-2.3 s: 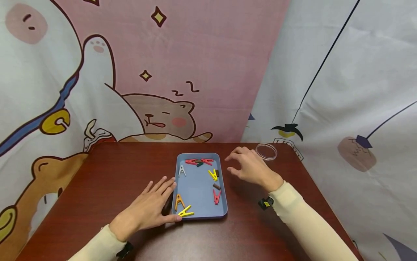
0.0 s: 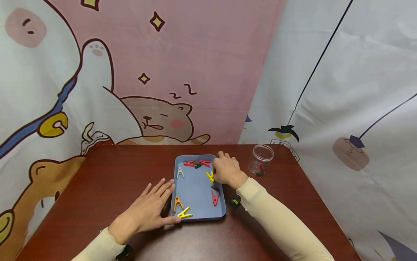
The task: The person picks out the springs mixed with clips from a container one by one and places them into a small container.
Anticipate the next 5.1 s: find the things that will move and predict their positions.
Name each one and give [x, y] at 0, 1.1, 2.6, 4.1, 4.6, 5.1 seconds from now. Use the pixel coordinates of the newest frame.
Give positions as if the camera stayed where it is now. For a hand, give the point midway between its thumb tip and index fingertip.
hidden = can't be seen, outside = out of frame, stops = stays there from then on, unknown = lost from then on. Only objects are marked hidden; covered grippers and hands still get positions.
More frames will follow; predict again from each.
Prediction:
small dark spring: [214, 171] [236, 156] [260, 150] hidden hidden hidden
right hand: [220, 175] [241, 157] [264, 150] [254, 148] [238, 153] [220, 160]

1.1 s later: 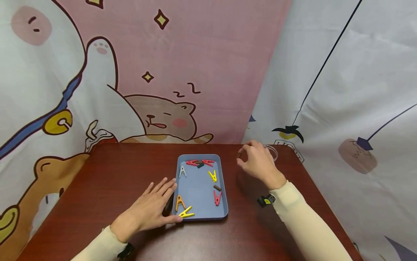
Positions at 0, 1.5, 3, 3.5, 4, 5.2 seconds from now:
small dark spring: [239, 156] [264, 150] hidden hidden hidden hidden
right hand: [244, 158] [268, 151] [258, 148] [241, 154] [223, 160] [203, 169]

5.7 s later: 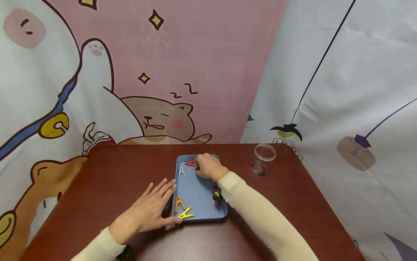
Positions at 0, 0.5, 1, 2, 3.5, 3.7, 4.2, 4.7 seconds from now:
small dark spring: [197, 167] [197, 168] [202, 167] [238, 155] [263, 149] [262, 150] [262, 150] hidden
right hand: [201, 172] [201, 172] [203, 170] [241, 158] [267, 151] stops

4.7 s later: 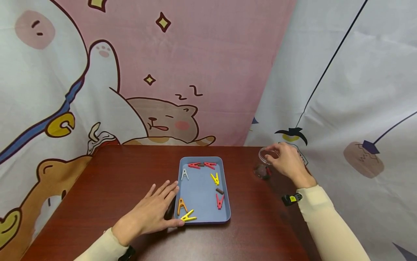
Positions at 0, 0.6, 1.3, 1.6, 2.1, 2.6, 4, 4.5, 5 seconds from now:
right hand: [271, 154] [272, 153] [253, 157] [239, 159] [220, 164] [208, 167] [206, 170] [207, 174] [207, 180]

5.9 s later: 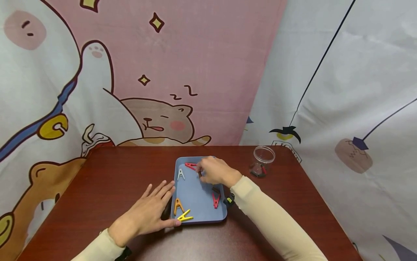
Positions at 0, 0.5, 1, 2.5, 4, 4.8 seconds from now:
small dark spring: [199, 173] [205, 172] [217, 168] [256, 150] hidden hidden
right hand: [203, 176] [208, 175] [220, 171] [262, 152] [268, 152] [269, 152]

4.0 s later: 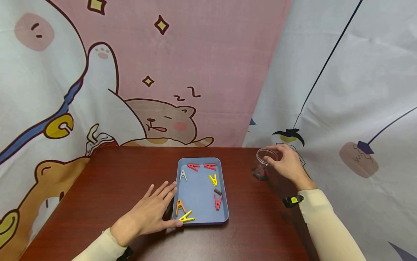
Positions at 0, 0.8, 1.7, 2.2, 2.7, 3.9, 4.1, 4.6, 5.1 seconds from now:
right hand: [271, 154] [272, 154] [266, 153] [255, 159] [245, 166] [221, 191] [221, 192] [221, 193] [223, 195]

